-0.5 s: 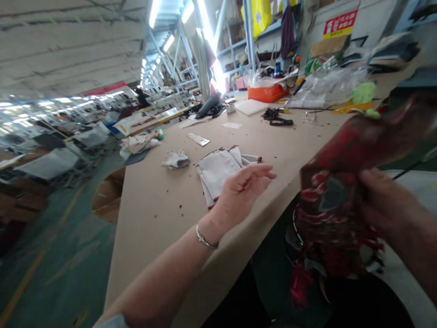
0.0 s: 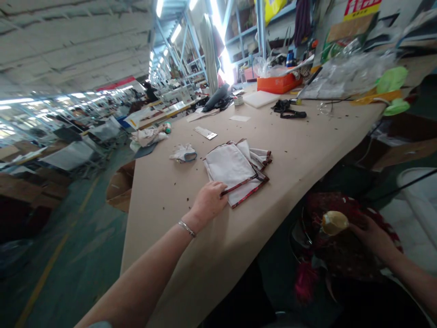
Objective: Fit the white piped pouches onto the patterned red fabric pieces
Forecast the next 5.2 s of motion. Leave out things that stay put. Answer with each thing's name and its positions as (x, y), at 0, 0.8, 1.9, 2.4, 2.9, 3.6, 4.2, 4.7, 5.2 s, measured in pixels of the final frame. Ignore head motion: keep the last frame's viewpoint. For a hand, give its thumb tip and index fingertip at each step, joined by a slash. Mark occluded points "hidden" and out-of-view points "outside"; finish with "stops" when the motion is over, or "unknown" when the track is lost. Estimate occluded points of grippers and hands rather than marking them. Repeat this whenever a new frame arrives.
white-lined red patterned pouch: (359, 206) (355, 248) (355, 248) (355, 248) (355, 248) hidden hidden hidden hidden
white-lined red patterned pouch: (229, 167) (228, 170) (325, 286) (330, 224) (312, 209) (332, 227) (349, 228) (359, 228) (351, 250)
left hand: (224, 195)/(228, 192) (228, 197)/(231, 200) (335, 275)/(327, 292) (322, 209)/(317, 213) (303, 217)/(308, 214) (307, 238)/(294, 230) (242, 166)/(236, 169) (242, 171)/(237, 173) (237, 178)/(237, 179)

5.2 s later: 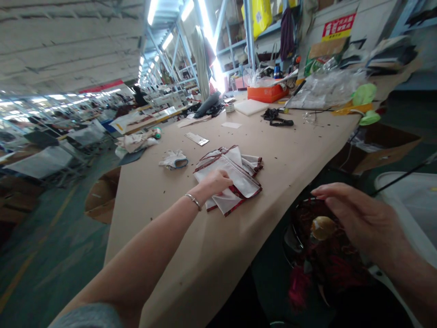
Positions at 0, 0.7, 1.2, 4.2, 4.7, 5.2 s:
white-lined red patterned pouch: (239, 177) (221, 185) (261, 214) (311, 239) (326, 221) (388, 202)
left hand: (230, 185)/(230, 186) (215, 213)/(218, 218) (265, 234)/(260, 227) (306, 243)/(296, 223) (296, 231)/(298, 236) (229, 210)/(231, 205)
right hand: (325, 199)/(314, 194) (248, 198)/(243, 198) (312, 264)/(292, 245) unknown

